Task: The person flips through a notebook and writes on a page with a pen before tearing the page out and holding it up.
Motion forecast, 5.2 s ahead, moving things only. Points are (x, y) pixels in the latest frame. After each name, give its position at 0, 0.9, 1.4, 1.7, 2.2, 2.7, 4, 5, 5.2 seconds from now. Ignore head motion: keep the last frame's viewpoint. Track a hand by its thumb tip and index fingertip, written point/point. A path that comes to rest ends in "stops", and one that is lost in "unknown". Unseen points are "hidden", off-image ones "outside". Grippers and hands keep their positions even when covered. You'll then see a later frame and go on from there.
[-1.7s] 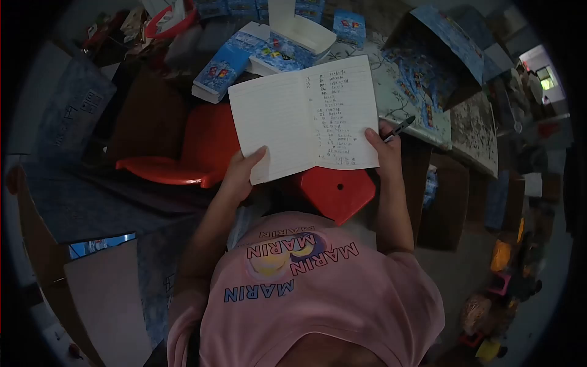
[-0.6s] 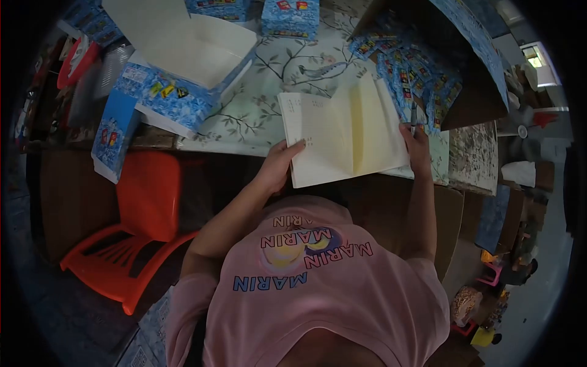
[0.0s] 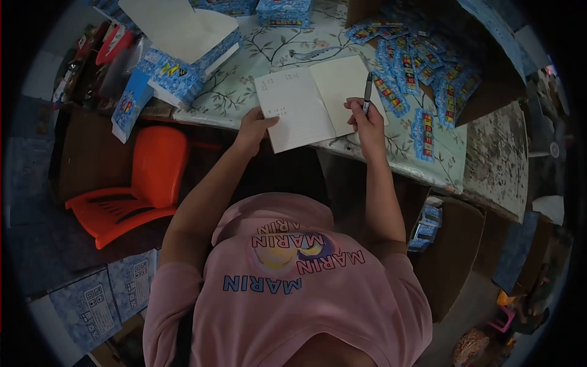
open lined notebook: (319, 101) (323, 84) stops
black pen: (368, 95) (276, 129) (274, 127) (275, 124) (288, 125) (294, 112) (317, 100) stops
left hand: (278, 115)/(277, 107) (266, 124)/(273, 124) (272, 123)/(278, 123) (265, 118)/(274, 119) (284, 120)/(292, 122) (275, 118)/(283, 120) (287, 131)/(288, 118) stops
right hand: (353, 102)/(348, 100) (297, 107)/(285, 127) (300, 102)/(288, 123) (298, 99)/(287, 123) (315, 98)/(303, 119) (302, 106)/(295, 106) (295, 97)/(303, 98) stops

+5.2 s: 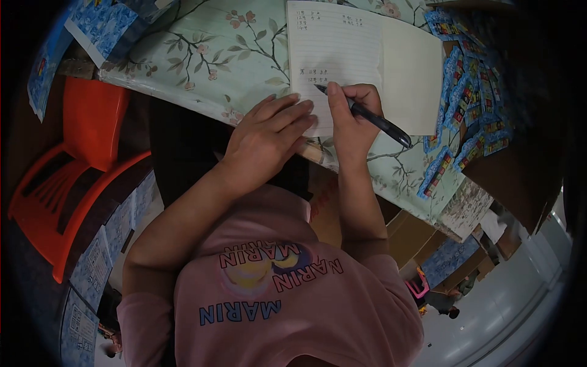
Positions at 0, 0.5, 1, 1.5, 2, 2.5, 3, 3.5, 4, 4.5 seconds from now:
black pen: (366, 114) (402, 106) (401, 107) (402, 107) (385, 111) (384, 111) (396, 102) (403, 104) (383, 124) (355, 134)
right hand: (328, 85)/(342, 95) (401, 85)/(396, 98) (399, 85)/(395, 95) (396, 84)/(393, 92) (363, 88)/(366, 82) (364, 89)/(364, 96) (391, 83)/(385, 94) (393, 86)/(392, 74) (368, 100)/(372, 86) (339, 108)/(341, 100)

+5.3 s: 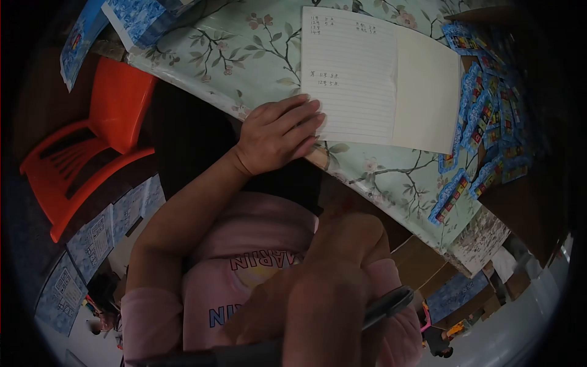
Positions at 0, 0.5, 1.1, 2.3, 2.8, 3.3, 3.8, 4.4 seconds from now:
black pen: (367, 317) (361, 339) outside (399, 62) (384, 68) (379, 67) (364, 62) (359, 61)
right hand: outside/(373, 345) outside outside (365, 36)/(374, 48) (343, 45)/(358, 53) (339, 45)/(355, 56) (341, 46)/(348, 36) (339, 50)/(344, 37)

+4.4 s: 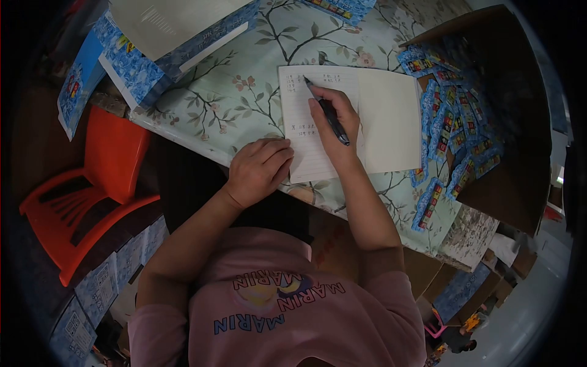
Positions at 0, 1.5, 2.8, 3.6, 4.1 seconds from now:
black pen: (328, 111) (327, 113) (332, 117) (343, 116) (376, 113)
left hand: (286, 161)/(288, 152) (286, 161)/(289, 152) (285, 161)/(289, 151) (283, 162)/(288, 151) (289, 177)/(290, 156)
right hand: (312, 104)/(315, 93) (311, 105)/(315, 96) (311, 103)/(318, 99) (316, 100)/(321, 101) (355, 93)/(359, 88)

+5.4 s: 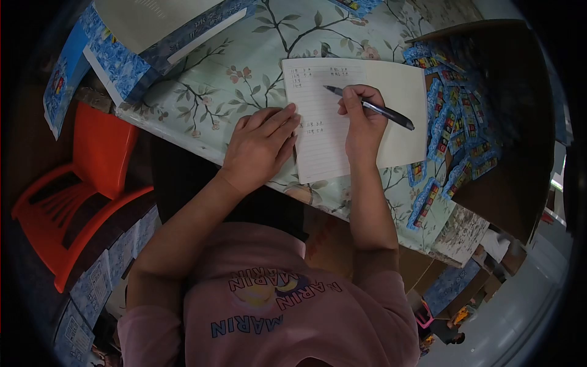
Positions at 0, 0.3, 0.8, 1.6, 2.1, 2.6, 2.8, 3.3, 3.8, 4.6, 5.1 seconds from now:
black pen: (371, 106) (358, 114) (356, 112) (350, 112) (350, 112) (348, 112) (351, 112) (382, 115) (407, 116) (382, 109) (380, 111)
right hand: (343, 89)/(348, 94) (324, 99)/(336, 100) (322, 97)/(334, 104) (314, 98)/(327, 104) (315, 98)/(327, 104) (313, 98)/(325, 103) (315, 97)/(328, 102) (352, 94)/(362, 104) (386, 94)/(393, 106) (362, 100)/(366, 106) (349, 95)/(359, 102)

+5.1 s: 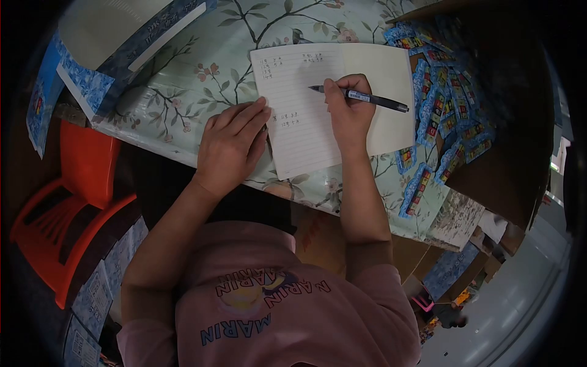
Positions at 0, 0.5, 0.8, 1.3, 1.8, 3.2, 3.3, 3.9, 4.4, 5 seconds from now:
black pen: (360, 96) (361, 96) (365, 96) (366, 94) (366, 93) (367, 94) (367, 93) (366, 94) (365, 95) (369, 153)
left hand: (260, 134)/(267, 111) (260, 135)/(268, 112) (260, 135)/(267, 112) (260, 135)/(267, 112) (260, 134)/(267, 111) (259, 134)/(266, 113) (259, 134)/(266, 113) (259, 134)/(266, 113) (259, 134)/(266, 114) (275, 149)/(267, 114)
right hand: (324, 81)/(336, 88) (326, 81)/(337, 89) (332, 80)/(342, 87) (336, 75)/(345, 84) (335, 73)/(344, 81) (338, 74)/(346, 81) (337, 74)/(346, 81) (334, 77)/(343, 83) (334, 78)/(344, 85) (339, 136)/(348, 136)

